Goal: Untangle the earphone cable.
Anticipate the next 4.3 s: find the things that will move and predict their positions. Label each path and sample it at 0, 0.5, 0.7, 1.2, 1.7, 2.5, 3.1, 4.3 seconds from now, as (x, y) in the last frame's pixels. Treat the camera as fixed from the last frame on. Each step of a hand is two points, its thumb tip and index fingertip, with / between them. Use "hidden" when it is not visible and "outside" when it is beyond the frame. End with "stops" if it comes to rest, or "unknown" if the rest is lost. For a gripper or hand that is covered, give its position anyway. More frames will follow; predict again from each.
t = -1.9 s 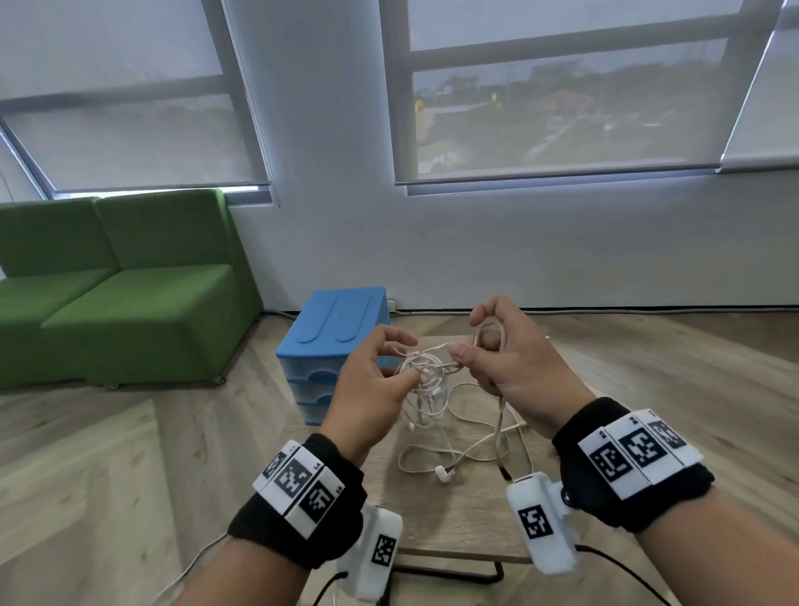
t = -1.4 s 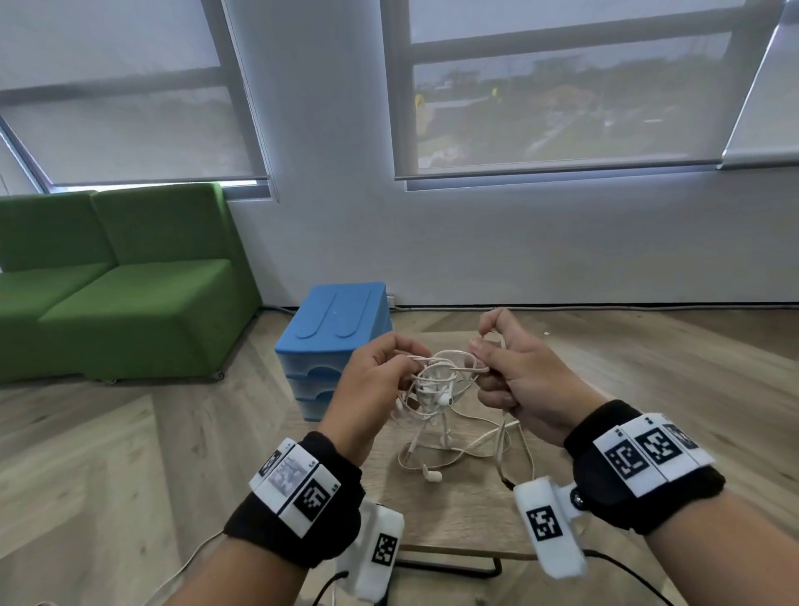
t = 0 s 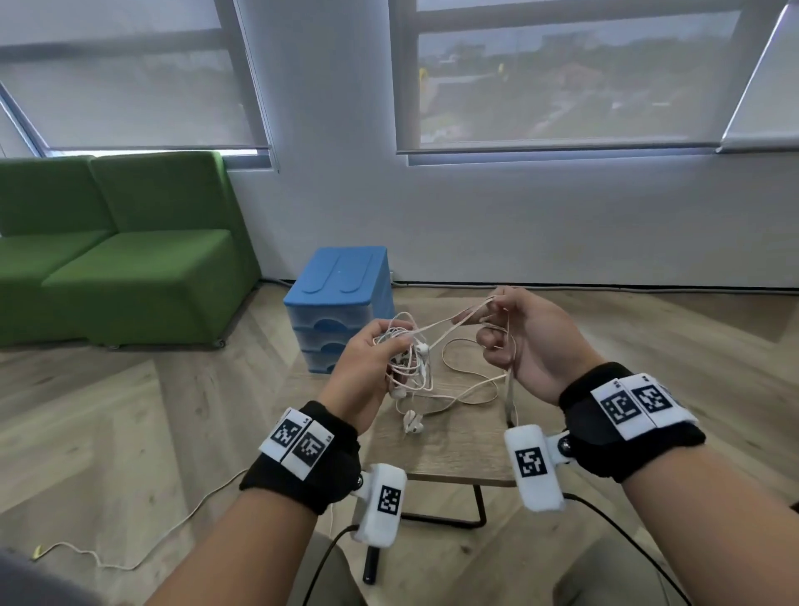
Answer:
tangled white earphones: (407, 357) (410, 353) (413, 358) (416, 359) (394, 356) (390, 341) (410, 344) (447, 351)
cream earphones with dark connector: (474, 375) (471, 390) (468, 389) (470, 388) (469, 379) (452, 400) (447, 405) (473, 403)
left hand: (414, 339)/(415, 332) (416, 346)/(422, 344) (421, 349)/(428, 343) (427, 353)/(435, 344) (403, 346)/(412, 342) (393, 348)/(393, 324) (422, 344)/(430, 313) (454, 328)/(457, 329)
right hand: (494, 301)/(497, 312) (435, 339)/(450, 327) (432, 352)/(452, 360) (437, 330)/(461, 343) (451, 326)/(464, 338) (431, 367)/(422, 364) (416, 342)/(430, 349) (469, 324)/(475, 333)

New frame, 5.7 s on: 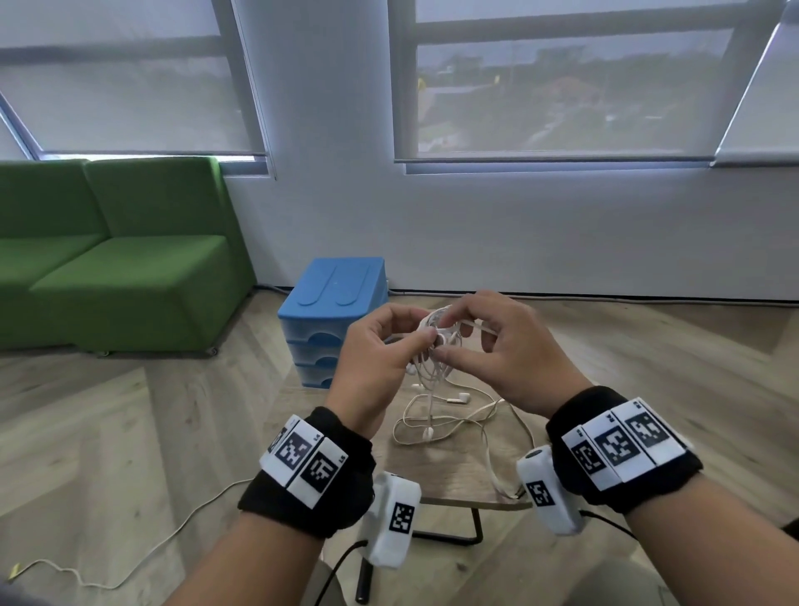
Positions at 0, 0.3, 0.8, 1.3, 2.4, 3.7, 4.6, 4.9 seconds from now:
tangled white earphones: (433, 347) (434, 339) (434, 337) (429, 325) (428, 319) (422, 329) (437, 342) (432, 327)
left hand: (432, 332)/(432, 319) (436, 333)/(429, 317) (437, 323)/(435, 313) (432, 316)/(426, 301) (433, 307)/(433, 302) (416, 304)/(436, 292) (441, 300)/(439, 300) (434, 294)/(433, 297)
right hand: (437, 349)/(445, 330) (439, 340)/(448, 334) (435, 325)/(448, 324) (433, 314)/(440, 310) (443, 310)/(448, 302) (441, 310)/(449, 321) (468, 267)/(469, 275) (441, 285)/(458, 303)

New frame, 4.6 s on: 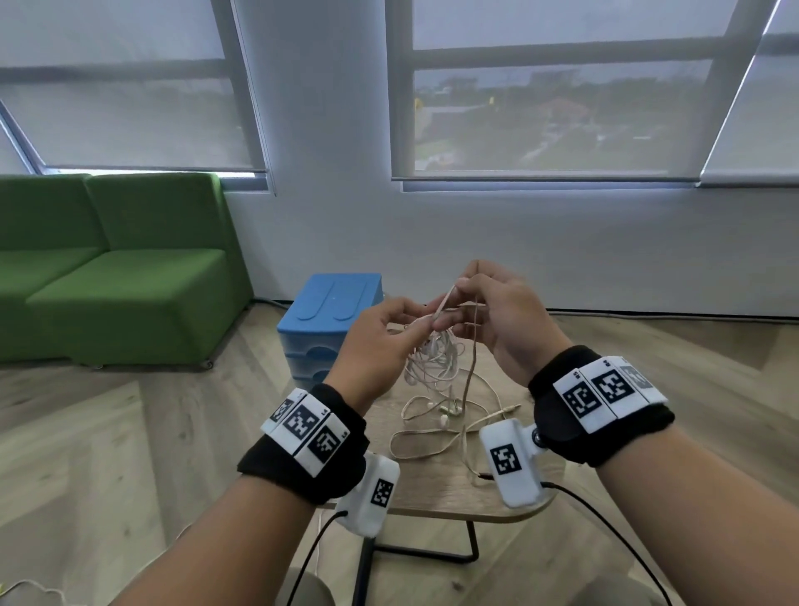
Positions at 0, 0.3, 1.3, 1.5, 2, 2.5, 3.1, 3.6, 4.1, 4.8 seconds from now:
tangled white earphones: (432, 356) (427, 341) (425, 346) (427, 344) (419, 340) (421, 343) (361, 349) (376, 369) (394, 391) (394, 399)
cream earphones with dark connector: (456, 419) (465, 415) (461, 400) (454, 398) (449, 406) (439, 426) (448, 425) (451, 445) (436, 427) (430, 382)
left hand: (435, 316)/(434, 315) (429, 310)/(428, 313) (412, 314)/(419, 313) (416, 316)/(416, 304) (408, 313)/(420, 300) (419, 315)/(424, 294) (352, 315)/(376, 308) (361, 337)/(380, 340) (382, 361)/(405, 383) (383, 373)/(406, 391)
right hand: (461, 285)/(462, 293) (436, 301)/(452, 319) (429, 309)/(433, 316) (436, 306)/(437, 312) (440, 306)/(443, 311) (440, 311)/(444, 313) (481, 279)/(481, 279) (458, 413)/(459, 395) (471, 435)/(474, 435) (461, 366)/(475, 371)

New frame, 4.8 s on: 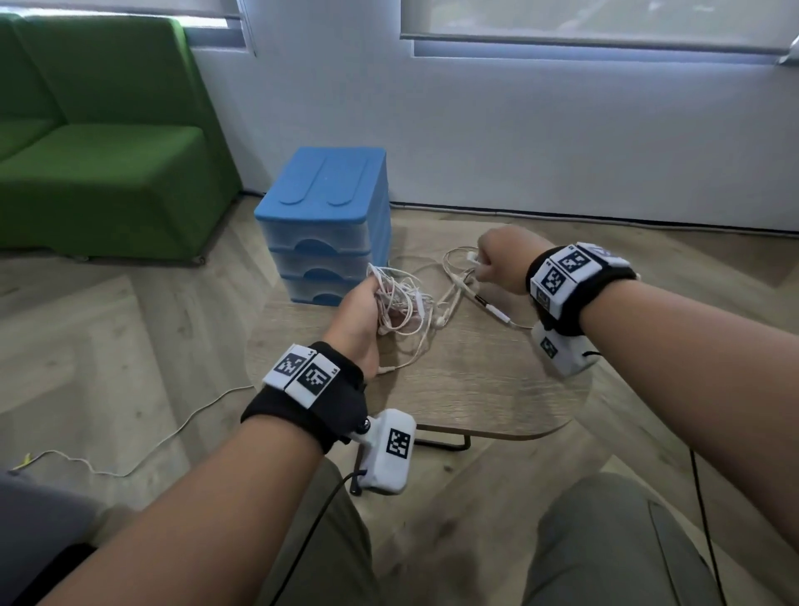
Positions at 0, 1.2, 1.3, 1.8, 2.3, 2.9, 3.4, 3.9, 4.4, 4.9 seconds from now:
tangled white earphones: (401, 304) (425, 287) (431, 277) (426, 253) (412, 255) (423, 254) (430, 255) (433, 251) (438, 246) (435, 245)
cream earphones with dark connector: (464, 285) (593, 291) stops
left hand: (389, 273)/(416, 295) (418, 250)/(437, 275) (431, 245)/(447, 262) (414, 216)/(434, 211) (383, 229)/(409, 222) (409, 229)/(435, 225) (418, 234)/(433, 228) (402, 230)/(423, 226) (414, 241)/(440, 189) (441, 234)/(448, 198)
right hand: (479, 268)/(496, 275) (477, 278)/(454, 266) (455, 311)/(432, 280) (450, 309)/(453, 265) (477, 286)/(476, 273) (460, 282)/(465, 274) (482, 240)/(489, 247) (616, 180)/(617, 178) (583, 201)/(585, 217) (489, 246)/(482, 231)

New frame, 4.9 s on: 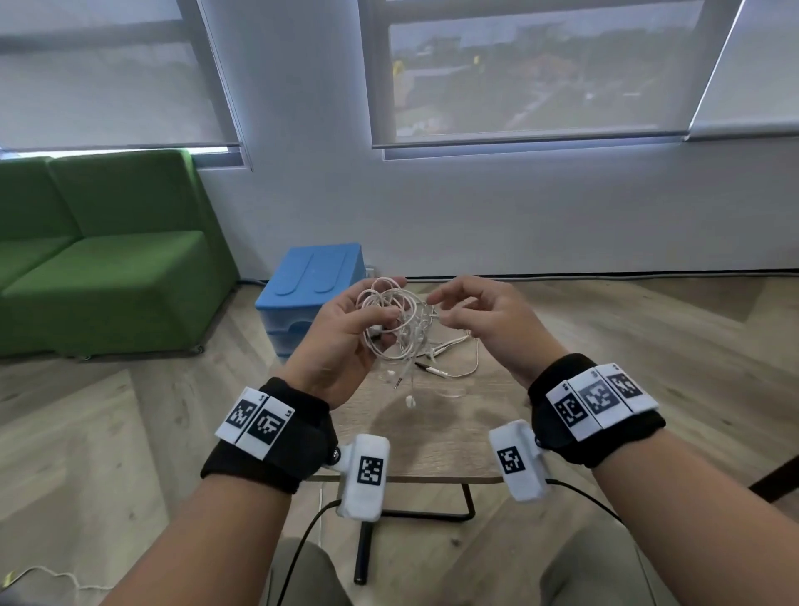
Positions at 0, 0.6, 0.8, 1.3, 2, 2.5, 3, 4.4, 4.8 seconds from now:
tangled white earphones: (397, 320) (411, 323) (410, 328) (408, 330) (412, 326) (416, 331) (404, 322) (411, 341) (420, 363)
left hand: (399, 312)/(403, 283) (413, 321)/(415, 312) (417, 319)/(416, 311) (412, 314)/(407, 281) (412, 312)/(418, 301) (416, 330)/(422, 316) (403, 314)/(408, 305) (410, 325)/(417, 317) (427, 349)/(423, 339)
right hand: (440, 316)/(433, 306) (432, 314)/(430, 302) (435, 311)/(438, 294) (429, 327)/(427, 324) (442, 315)/(438, 296) (436, 304)/(438, 290) (442, 343)/(430, 314) (427, 324)/(432, 329) (432, 335)/(434, 345)

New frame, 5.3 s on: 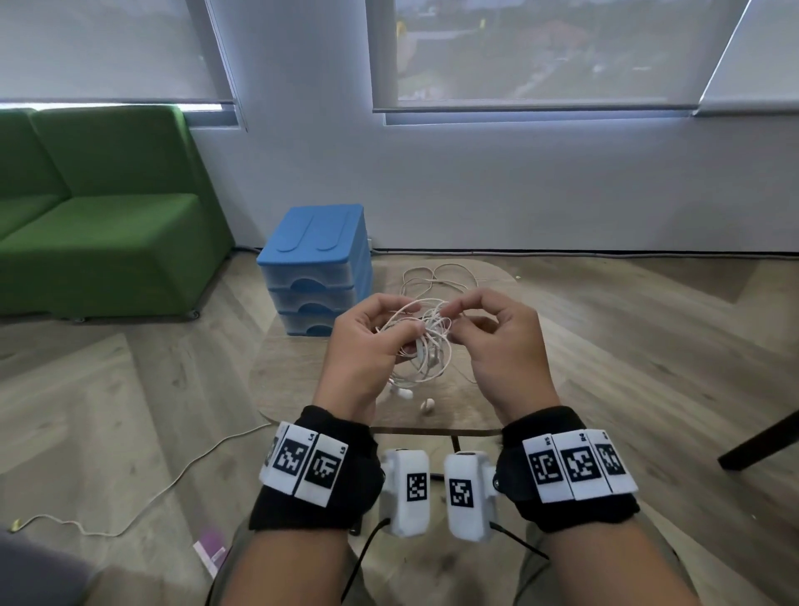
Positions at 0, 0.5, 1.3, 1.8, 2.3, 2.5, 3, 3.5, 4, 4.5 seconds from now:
tangled white earphones: (419, 341) (421, 343) (420, 344) (422, 353) (417, 351) (419, 351) (415, 341) (414, 350) (397, 331) (395, 326)
left hand: (423, 325)/(419, 309) (426, 330)/(424, 315) (410, 322)/(416, 313) (422, 333)/(422, 319) (412, 326)/(406, 297) (417, 324)/(407, 297) (424, 322)/(413, 299) (408, 332)/(414, 323) (381, 311)/(395, 298) (382, 305)/(395, 293)
right hand: (447, 320)/(443, 313) (456, 301)/(457, 303) (443, 313)/(444, 314) (488, 271)/(476, 289) (474, 289)/(482, 304) (435, 309)/(433, 314) (435, 309)/(442, 310) (453, 306)/(460, 292) (436, 337)/(443, 314) (424, 329)/(428, 322)

